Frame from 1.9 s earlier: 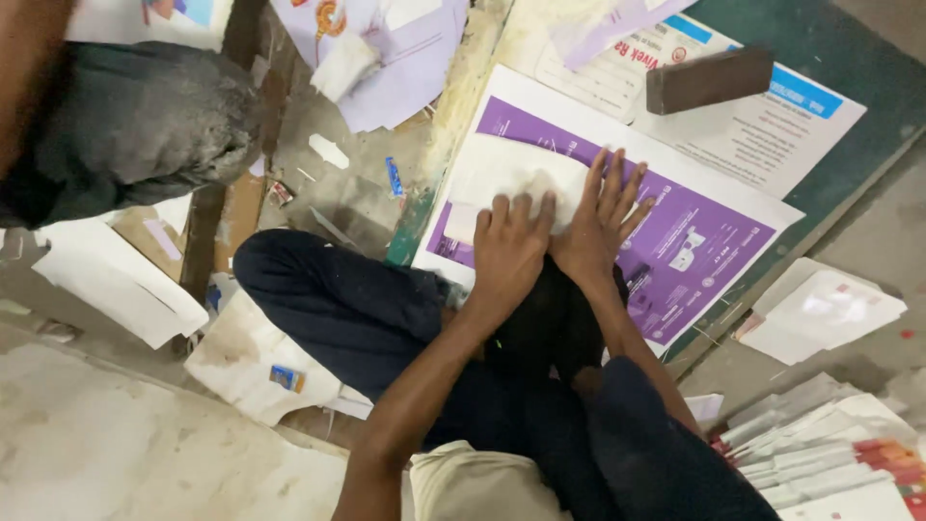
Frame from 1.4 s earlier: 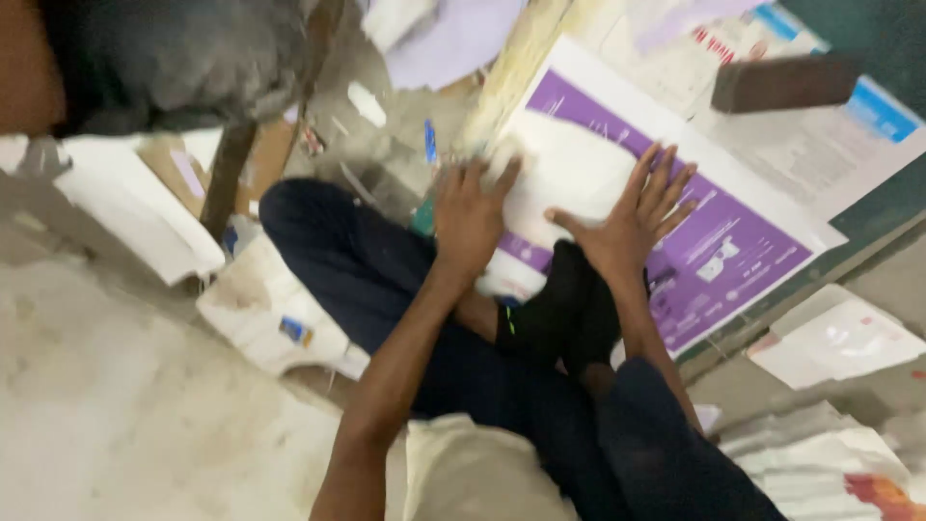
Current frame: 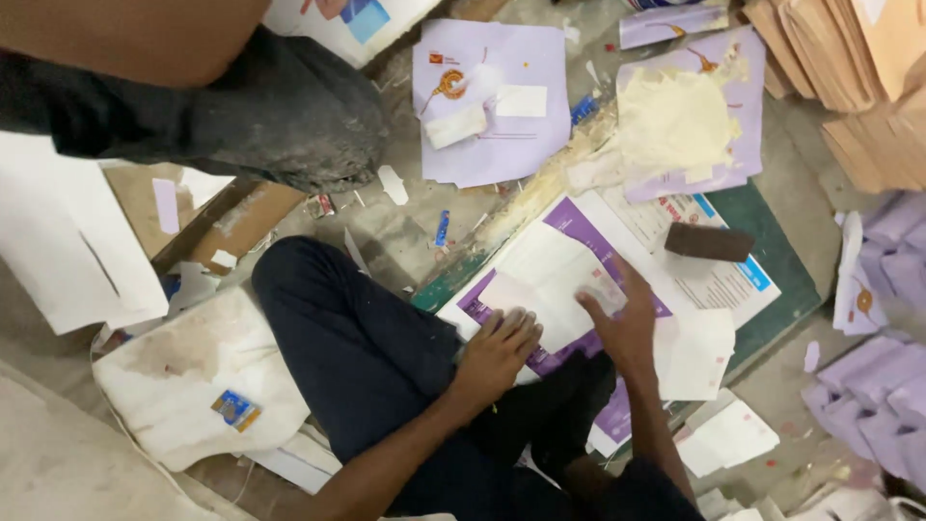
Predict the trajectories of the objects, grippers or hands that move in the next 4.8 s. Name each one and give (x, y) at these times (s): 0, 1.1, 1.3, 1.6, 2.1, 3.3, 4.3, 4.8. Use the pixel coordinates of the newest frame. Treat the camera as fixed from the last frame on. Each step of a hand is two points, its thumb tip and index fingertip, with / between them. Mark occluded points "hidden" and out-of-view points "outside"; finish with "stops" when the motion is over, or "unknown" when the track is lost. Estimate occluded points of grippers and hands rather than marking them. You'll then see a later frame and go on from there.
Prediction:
stack of white envelope blanks: (551, 284) (617, 326) (614, 320) (586, 324) (579, 335) (583, 334) (587, 335) (594, 334)
left hand: (524, 360)/(538, 331) (570, 344)/(568, 333) (571, 331)/(567, 323) (558, 347)/(546, 366) (528, 300)/(530, 282) (560, 317)/(557, 291) (558, 315)/(563, 314) (579, 305)/(576, 290)
right hand: (588, 299)/(626, 265) (616, 348)/(623, 341) (615, 354)/(622, 342) (625, 342)/(638, 317) (618, 363)/(613, 328) (604, 383)/(608, 349) (622, 357)/(634, 346) (614, 348)/(630, 339)

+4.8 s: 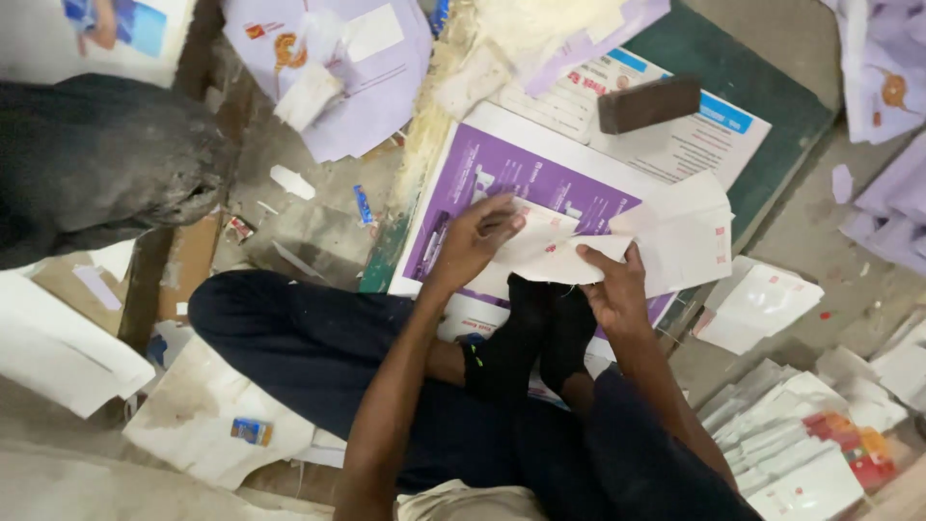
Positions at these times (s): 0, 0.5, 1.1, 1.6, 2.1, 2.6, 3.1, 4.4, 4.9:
stack of white envelope blanks: (553, 247) (547, 246) (542, 248) (547, 238) (542, 239) (540, 237) (533, 236) (549, 240) (534, 241)
left hand: (519, 227)/(515, 210) (510, 245)/(504, 220) (514, 252)/(504, 226) (520, 252)/(509, 221) (517, 245)/(504, 217) (515, 250)/(503, 220) (522, 256)/(511, 221) (533, 259)/(523, 233) (568, 298)/(555, 251)

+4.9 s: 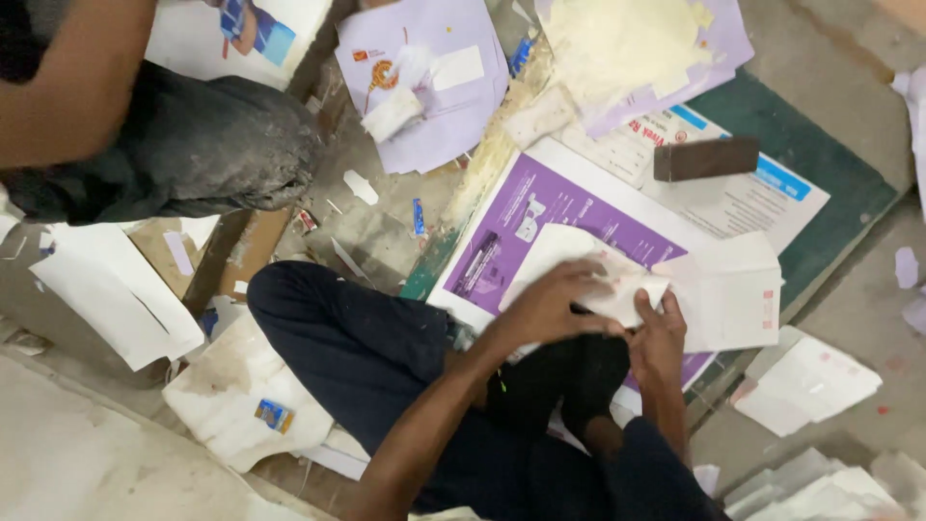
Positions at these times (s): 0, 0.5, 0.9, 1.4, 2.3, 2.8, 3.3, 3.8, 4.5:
stack of white envelope blanks: (586, 272) (594, 280) (600, 273) (613, 279) (615, 273) (624, 261) (612, 266) (611, 260) (593, 250)
left hand: (613, 330)/(605, 284) (587, 283)/(577, 249) (585, 285)/(581, 252) (609, 287)/(602, 253) (605, 291)/(603, 260) (607, 279)/(604, 252) (607, 290)/(605, 259) (603, 278)/(603, 255) (617, 286)/(613, 254)
right hand: (639, 292)/(643, 275) (639, 297)/(653, 286) (641, 291)/(652, 285) (654, 292)/(662, 283) (661, 299)/(665, 284) (665, 294)/(665, 274) (662, 289)/(663, 274) (662, 281)/(663, 267) (665, 281)/(668, 264)

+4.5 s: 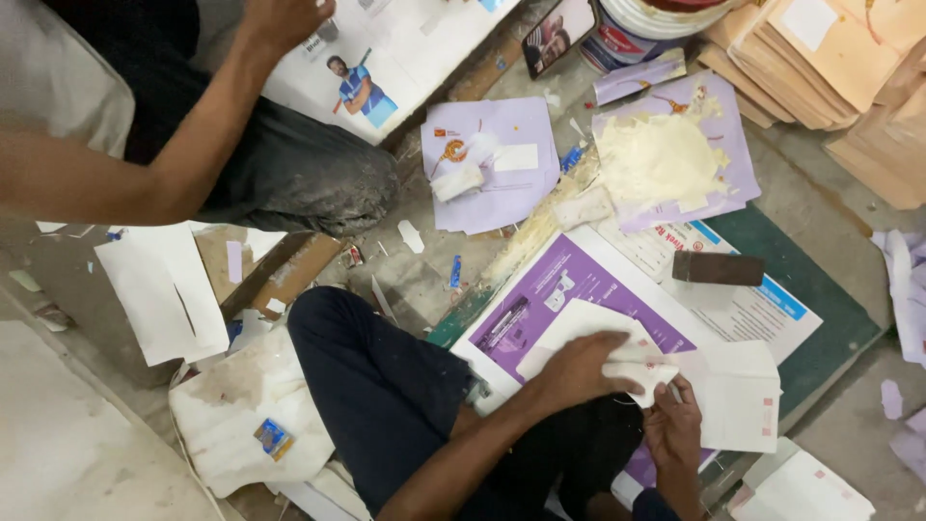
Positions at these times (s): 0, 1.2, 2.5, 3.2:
stack of white envelope blanks: (600, 344) (590, 345) (603, 353) (618, 355)
left hand: (622, 377)/(621, 347) (648, 368)/(642, 328) (621, 378)/(624, 349) (634, 373)/(638, 349)

